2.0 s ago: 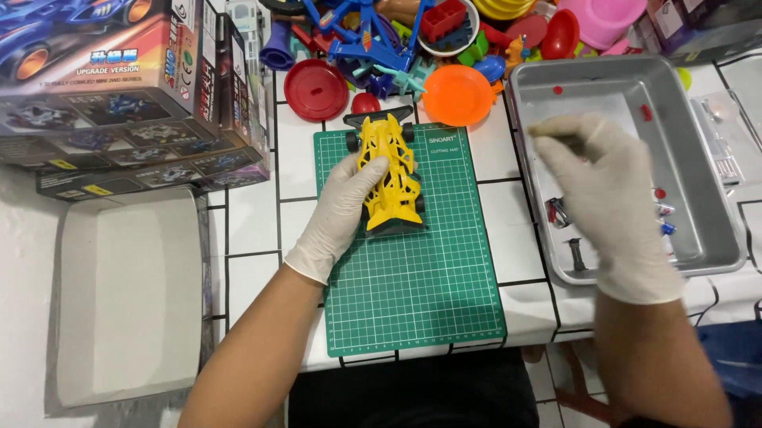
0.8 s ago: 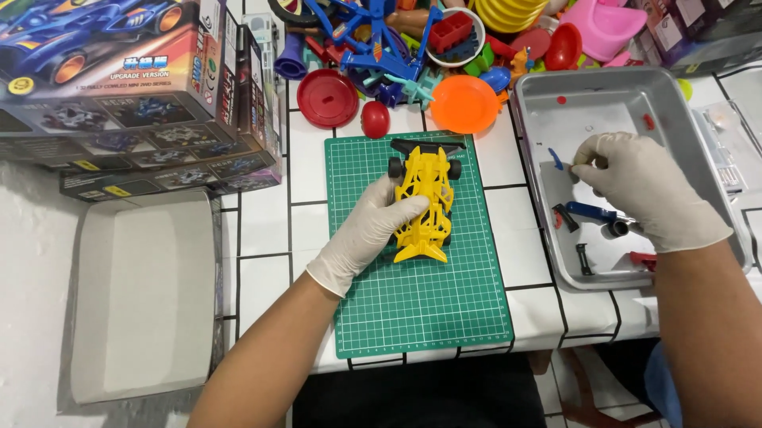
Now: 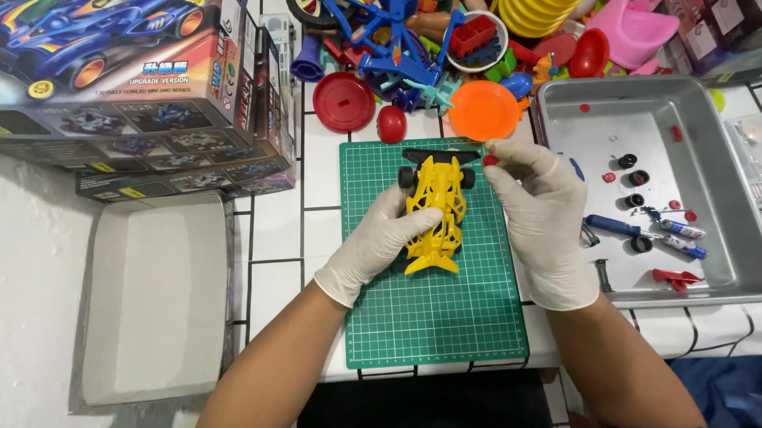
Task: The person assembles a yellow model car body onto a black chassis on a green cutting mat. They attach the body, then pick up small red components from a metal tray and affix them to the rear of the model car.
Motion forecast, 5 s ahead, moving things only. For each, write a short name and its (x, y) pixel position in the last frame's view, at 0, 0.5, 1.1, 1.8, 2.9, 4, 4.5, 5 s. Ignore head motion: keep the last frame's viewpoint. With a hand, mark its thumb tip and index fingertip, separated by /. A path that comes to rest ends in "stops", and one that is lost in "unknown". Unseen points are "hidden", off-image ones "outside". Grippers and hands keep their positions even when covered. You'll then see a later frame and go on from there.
yellow model car with black chassis: (436, 210) (437, 212) (436, 215) (426, 207) (422, 201) (434, 212) (440, 224) (442, 226)
small red roller: (489, 160) (485, 164) (483, 164) (470, 149) (461, 142) (469, 150) (477, 160) (477, 162)
tiny metal screw: hidden hidden hidden hidden hidden (565, 144) (482, 154) (482, 159)
left hand: (448, 218)/(455, 180) (452, 225)/(460, 187) (448, 225)/(458, 188) (435, 208)/(443, 177) (423, 196)/(432, 176) (433, 210)/(451, 188) (452, 225)/(467, 201) (454, 231)/(469, 206)
right hand: (478, 169)/(494, 144) (478, 172)/(491, 148) (477, 171)/(490, 149) (474, 174)/(486, 135) (633, 152)/(618, 153) (565, 153)/(568, 155) (487, 157)/(491, 159) (486, 160)/(491, 168)

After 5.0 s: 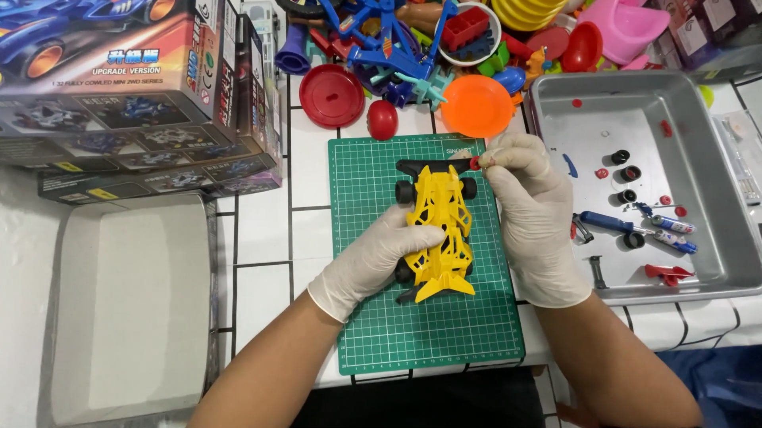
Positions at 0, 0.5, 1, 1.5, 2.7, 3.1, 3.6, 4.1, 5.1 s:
left hand: (452, 236)/(467, 209) (451, 234)/(466, 204) (454, 236)/(470, 205) (458, 243)/(467, 194) (452, 245)/(459, 191) (453, 240)/(462, 192) (455, 239)/(468, 182) (451, 243)/(470, 168) (447, 243)/(470, 172)

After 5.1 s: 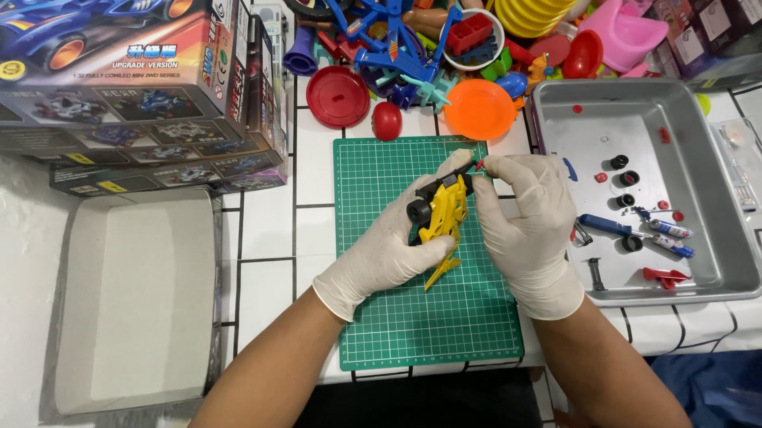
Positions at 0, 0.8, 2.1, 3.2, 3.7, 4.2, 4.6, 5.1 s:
right hand: (479, 170)/(487, 166) (487, 166)/(491, 171) (491, 174)/(505, 168) (489, 167)/(494, 172) (489, 168)/(494, 171) (489, 167)/(498, 165) (490, 166)/(493, 171) (495, 162)/(492, 171)

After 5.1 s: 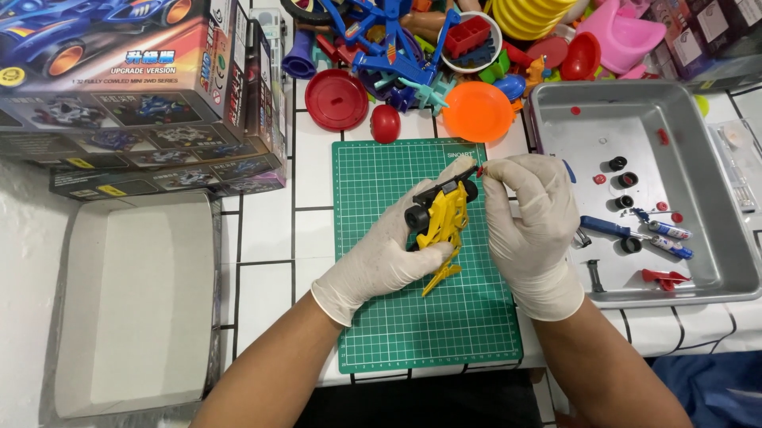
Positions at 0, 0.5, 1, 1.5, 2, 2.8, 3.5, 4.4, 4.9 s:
yellow model car with black chassis: (443, 232) (443, 220) (421, 210) (423, 210) (423, 210) (431, 218) (389, 183) (392, 181) (398, 187)
small red roller: (481, 171) (479, 171) (449, 150) (458, 156) (457, 156) (469, 169) (402, 122) (404, 120) (414, 126)
small red roller: (599, 180) (599, 180) (599, 180) (599, 180) (596, 178) (571, 215) (451, 224) (440, 237) (454, 217)
tiny metal screw: (472, 164) (460, 156) (449, 149) (458, 155) (457, 155) (470, 168) (402, 121) (404, 119) (415, 125)
left hand: (449, 244)/(472, 180) (444, 248)/(464, 163) (437, 208)/(446, 193) (426, 200)/(429, 181) (425, 202)/(430, 179) (436, 212)/(443, 187) (400, 165)/(396, 149) (399, 168)/(393, 153) (404, 176)/(400, 158)
right hand: (492, 165)/(489, 174) (484, 173)/(482, 178) (495, 177)/(511, 141) (631, 187)/(610, 175) (609, 181)/(596, 176) (572, 215)/(575, 200) (451, 235)/(448, 213) (446, 244)/(437, 231) (449, 228)/(447, 207)

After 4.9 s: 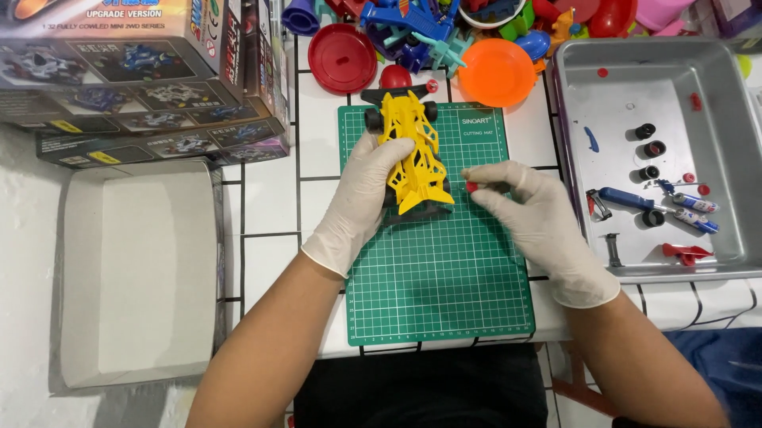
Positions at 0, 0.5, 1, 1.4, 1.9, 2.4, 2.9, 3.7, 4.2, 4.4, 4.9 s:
yellow model car with black chassis: (412, 153) (455, 209) (463, 222) (456, 223) (458, 227) (452, 216) (413, 158) (413, 169) (429, 183) (436, 190) (461, 215)
small red roller: (431, 86) hidden hidden hidden hidden (515, 176) (446, 95) (458, 114) (474, 136) (483, 144) (495, 169)
small red roller: (472, 187) (478, 153) (468, 152) (468, 155) (469, 159) (459, 142) (376, 92) (391, 97) (414, 110) (426, 119) (459, 145)
tiny metal screw: (432, 84) hidden hidden hidden hidden hidden hidden (459, 113) (475, 134) (484, 144) hidden
tiny metal screw: hidden hidden hidden hidden hidden hidden hidden (451, 208) (521, 149) (525, 143) (497, 154)
left hand: (419, 141)/(413, 122) (465, 206)/(480, 176) (469, 219)/(490, 187) (467, 219)/(489, 194) (467, 224)/(486, 202) (464, 212)/(489, 176) (412, 148)/(395, 97) (432, 162)/(419, 103) (434, 171)/(436, 118) (444, 182)/(445, 128) (471, 215)/(469, 136)
right hand: (465, 199)/(463, 176) (479, 157)/(474, 141) (473, 160)/(463, 138) (471, 162)/(463, 142) (473, 162)/(466, 144) (478, 163)/(464, 106) (487, 172)/(498, 181) (458, 213)/(457, 210) (519, 158)/(532, 146) (515, 160)/(526, 147) (494, 156)/(504, 153)

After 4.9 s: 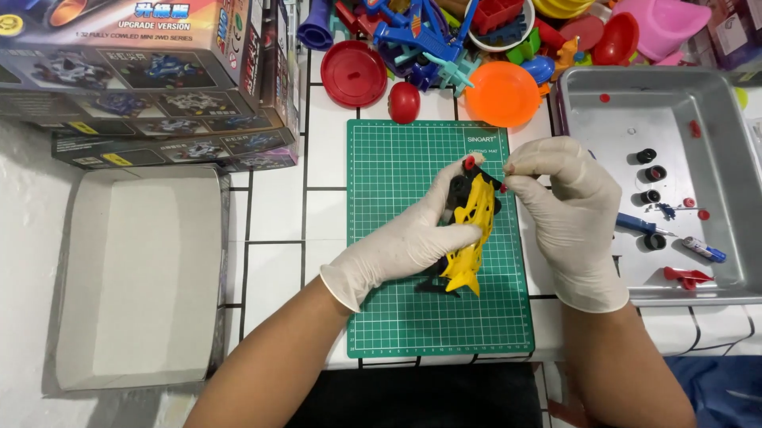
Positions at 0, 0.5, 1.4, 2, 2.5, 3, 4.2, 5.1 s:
small red roller: (469, 163) (480, 174) (483, 177) stops
tiny metal screw: (506, 174) (487, 174) hidden hidden hidden hidden hidden (490, 178)
left hand: (480, 232)/(479, 154) (495, 238)/(488, 144) (492, 243)/(489, 143) stops
right hand: (503, 176)/(513, 174) (491, 173)/(496, 173) (488, 173)/(495, 175) (492, 169)/(498, 172) stops

